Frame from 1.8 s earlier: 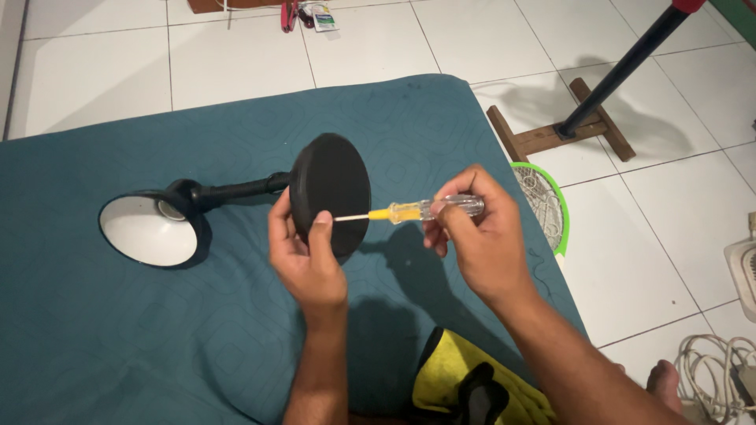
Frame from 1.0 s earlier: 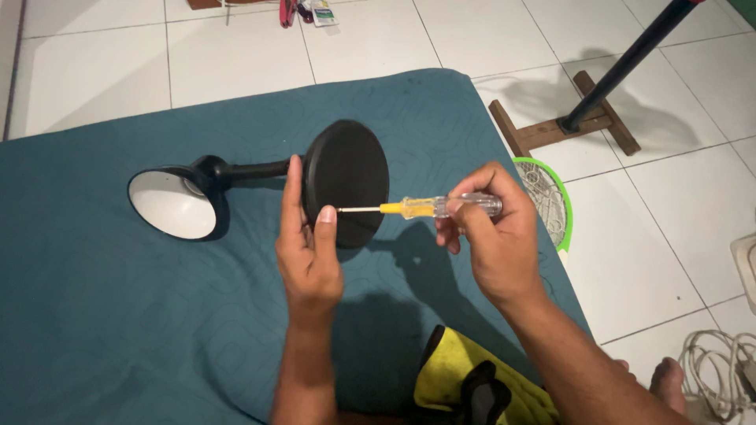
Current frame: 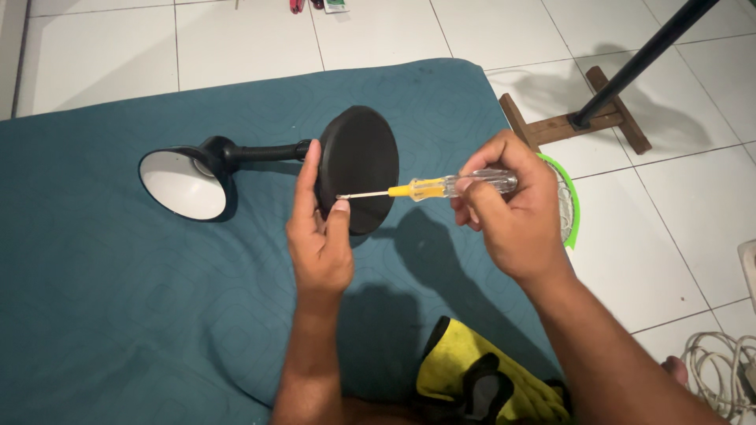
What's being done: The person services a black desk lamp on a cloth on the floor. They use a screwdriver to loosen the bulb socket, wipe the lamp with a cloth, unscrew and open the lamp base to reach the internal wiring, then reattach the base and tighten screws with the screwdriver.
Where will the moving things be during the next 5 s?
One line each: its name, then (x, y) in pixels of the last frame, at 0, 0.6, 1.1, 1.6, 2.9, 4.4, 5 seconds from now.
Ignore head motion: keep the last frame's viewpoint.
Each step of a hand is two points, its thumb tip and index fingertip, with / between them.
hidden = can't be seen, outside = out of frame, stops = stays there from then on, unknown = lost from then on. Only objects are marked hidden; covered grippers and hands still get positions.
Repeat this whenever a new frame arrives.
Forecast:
black desk lamp: (267, 153) (266, 153) (265, 153) (267, 153) (255, 152) stops
screwdriver with clear and yellow handle: (430, 189) (431, 189) (434, 187) (428, 177) (404, 195) (404, 193) (395, 200)
left hand: (340, 201)/(316, 143) (339, 202)/(314, 144) (337, 201)/(314, 145) (346, 203)/(320, 144) (333, 198)/(304, 151) (334, 197)/(301, 151) (323, 197)/(290, 150)
right hand: (468, 177)/(472, 179) (468, 181)/(471, 182) (474, 176)/(478, 178) (449, 171)/(452, 161) (427, 200)/(438, 190) (430, 192)/(441, 208) (417, 203)/(430, 187)

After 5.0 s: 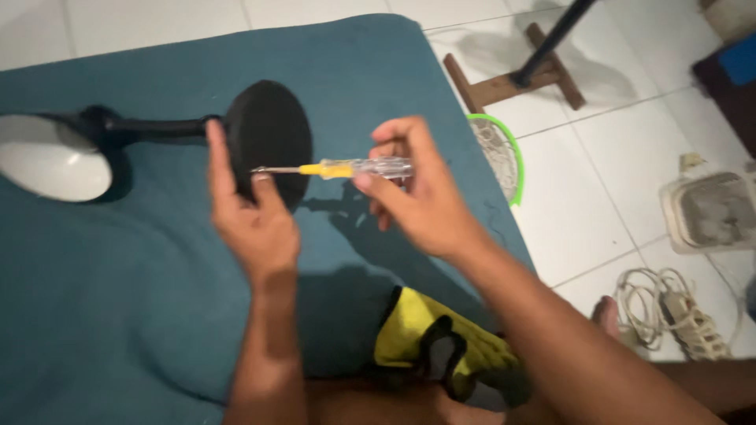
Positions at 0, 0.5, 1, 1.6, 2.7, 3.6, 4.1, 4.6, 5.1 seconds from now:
black desk lamp: (165, 129) (168, 128) (174, 133) (188, 138) (178, 139) (166, 137) (159, 131) (155, 129) (153, 128)
screwdriver with clear and yellow handle: (337, 169) (339, 168) (345, 183) (360, 195) (433, 177) (373, 179) (356, 172) (350, 172) (342, 173)
left hand: (260, 172)/(213, 121) (266, 175)/(221, 124) (272, 179)/(238, 129) (288, 187)/(264, 139) (297, 171)/(263, 140) (274, 171)/(255, 140) (266, 165)/(241, 136) stops
right hand: (360, 170)/(372, 153) (363, 170)/(375, 168) (366, 172)/(375, 200) (388, 182)/(393, 207) (444, 178)/(453, 187) (401, 185)/(400, 194) (390, 180)/(385, 192) (383, 179)/(378, 191) (377, 185)/(372, 199)

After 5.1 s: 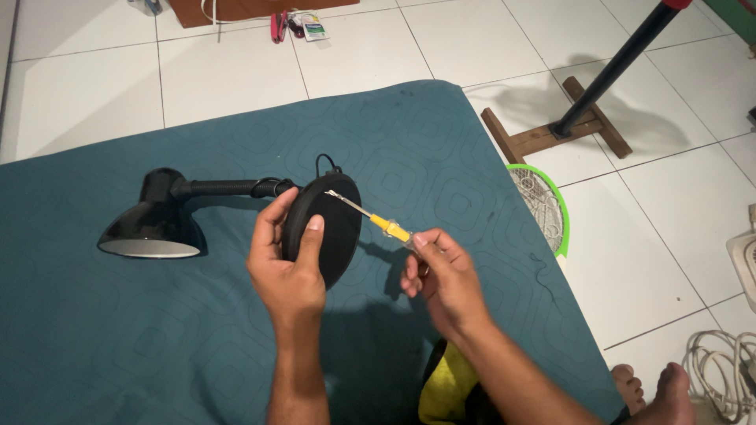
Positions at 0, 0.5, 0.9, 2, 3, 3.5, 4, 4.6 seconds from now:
black desk lamp: (227, 188) (225, 187) (224, 187) (221, 201) (220, 205) (223, 209) (221, 213) (228, 219)
screwdriver with clear and yellow handle: (386, 226) (368, 242) (385, 231) (401, 189) (400, 191) (410, 184) (403, 186) (403, 206)
left hand: (318, 221)/(297, 192) (315, 216)/(293, 191) (315, 216)/(291, 189) (326, 219)/(305, 196) (328, 216)/(305, 195) (339, 215)/(315, 192) (338, 215)/(313, 193) (343, 221)/(319, 198)
right hand: (420, 237)/(415, 250) (391, 262)/(385, 269) (404, 246)/(403, 245) (429, 170)/(443, 203) (435, 202)/(435, 193) (439, 188)/(447, 179) (424, 183)/(442, 196) (408, 206)/(420, 217)

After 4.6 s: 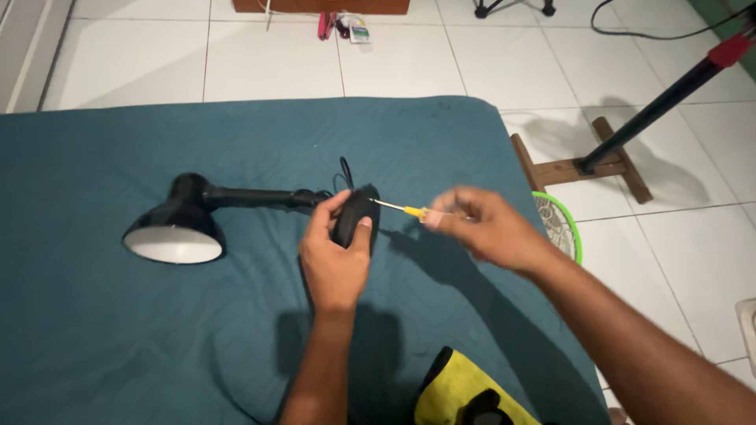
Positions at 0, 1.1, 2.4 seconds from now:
black desk lamp: (256, 197) (280, 186) (627, 251)
screwdriver with clear and yellow handle: (425, 214) (461, 233) (693, 296)
left hand: (366, 218)/(346, 192) (313, 194)/(275, 165) (672, 264)/(650, 259)
right hand: (431, 213)/(440, 227) (471, 247)/(460, 240) (693, 296)/(684, 297)

